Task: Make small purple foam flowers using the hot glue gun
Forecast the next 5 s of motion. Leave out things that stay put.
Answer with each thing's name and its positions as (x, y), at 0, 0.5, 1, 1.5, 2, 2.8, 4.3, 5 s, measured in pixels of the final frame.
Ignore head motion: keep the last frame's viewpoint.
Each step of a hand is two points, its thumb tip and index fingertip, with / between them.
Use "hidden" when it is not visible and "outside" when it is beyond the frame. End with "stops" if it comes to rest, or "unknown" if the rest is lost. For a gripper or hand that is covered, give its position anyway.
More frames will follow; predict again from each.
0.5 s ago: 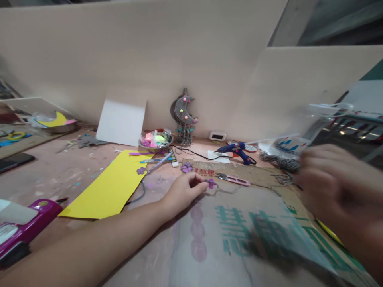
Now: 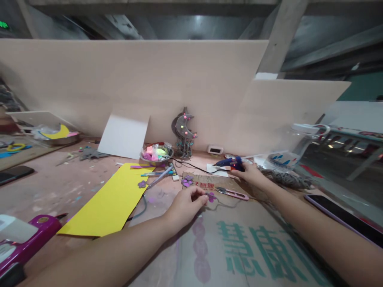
blue hot glue gun: (237, 172) (242, 179) (247, 186) (245, 195) (242, 198) stops

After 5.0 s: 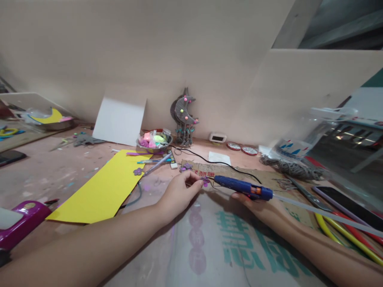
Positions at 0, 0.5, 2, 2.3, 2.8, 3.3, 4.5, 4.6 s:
blue hot glue gun: (244, 187) (244, 187) (244, 188) (243, 183) (255, 150) hidden (235, 152) (235, 152)
right hand: (234, 191)/(236, 193) (234, 191)/(234, 192) (232, 190)/(235, 193) (234, 187)/(236, 191) (247, 156)/(244, 158) unknown

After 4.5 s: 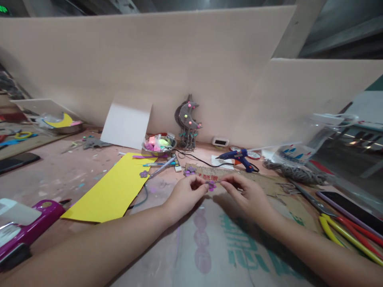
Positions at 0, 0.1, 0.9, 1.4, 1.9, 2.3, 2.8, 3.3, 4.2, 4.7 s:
purple foam flower on gray string: (211, 186) (213, 187) (207, 179) (209, 181) (211, 183) (211, 184) (214, 187) (215, 190) (217, 196) (212, 188)
left hand: (209, 186)/(207, 188) (210, 186)/(207, 188) (205, 180)/(203, 183) (206, 181)/(203, 185) (208, 183)/(205, 186) (208, 184)/(206, 187) (214, 186)/(207, 189) (214, 187)/(212, 193) (214, 193)/(215, 198) (210, 186)/(211, 190)
right hand: (222, 183)/(220, 185) (222, 182)/(220, 184) (251, 185)/(257, 189) (245, 186)/(240, 180) (219, 192)/(216, 189) (219, 189)/(221, 188) (218, 185)/(217, 188) (218, 188)/(217, 193) (221, 187)/(219, 191) (221, 189)/(219, 191)

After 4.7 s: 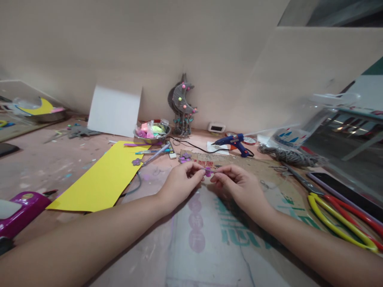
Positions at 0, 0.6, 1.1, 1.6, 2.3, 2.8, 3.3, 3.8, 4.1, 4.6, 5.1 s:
left hand: (205, 171)/(206, 175) (207, 172)/(207, 177) (205, 170)/(204, 174) (207, 172)/(206, 177) (211, 179)/(210, 176) (212, 177)/(211, 175) (211, 179)/(211, 177) (208, 178)/(210, 182) (207, 175)/(208, 177) (209, 181)/(214, 184) (207, 176)/(210, 179)
right hand: (216, 173)/(214, 175) (219, 169)/(219, 176) (216, 172)/(214, 168) (212, 172)/(210, 178) (212, 175)/(209, 180) (214, 175)/(207, 177) (213, 174)/(208, 177) (213, 176)/(207, 173) (215, 174)/(215, 177) (215, 173)/(215, 177) (213, 176)/(214, 167)

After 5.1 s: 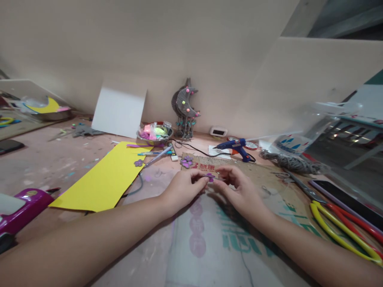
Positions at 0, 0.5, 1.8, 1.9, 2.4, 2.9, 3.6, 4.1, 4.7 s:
left hand: (209, 179)/(211, 183) (212, 179)/(212, 188) (209, 179)/(215, 189) (209, 179)/(216, 187) (210, 181)/(214, 191) (210, 175)/(211, 179) (211, 177)/(210, 182) stops
right hand: (215, 179)/(216, 170) (218, 175)/(215, 180) (216, 178)/(211, 178) (217, 178)/(211, 174) (215, 178)/(214, 180) (216, 177)/(215, 181) (214, 178)/(213, 183) (213, 180)/(212, 185) (219, 174)/(216, 180)

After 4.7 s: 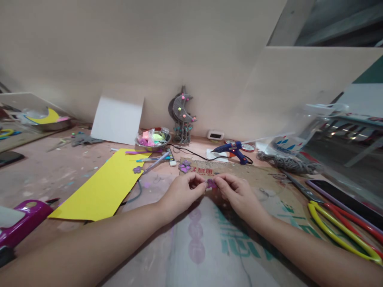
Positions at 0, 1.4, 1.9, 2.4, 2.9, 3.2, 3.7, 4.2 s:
right hand: (216, 178)/(213, 185) (215, 178)/(212, 176) (214, 179)/(212, 184) (224, 172)/(219, 175) (220, 177)/(217, 180) (233, 168)/(236, 182) (214, 182)/(212, 189) (228, 167)/(224, 168)

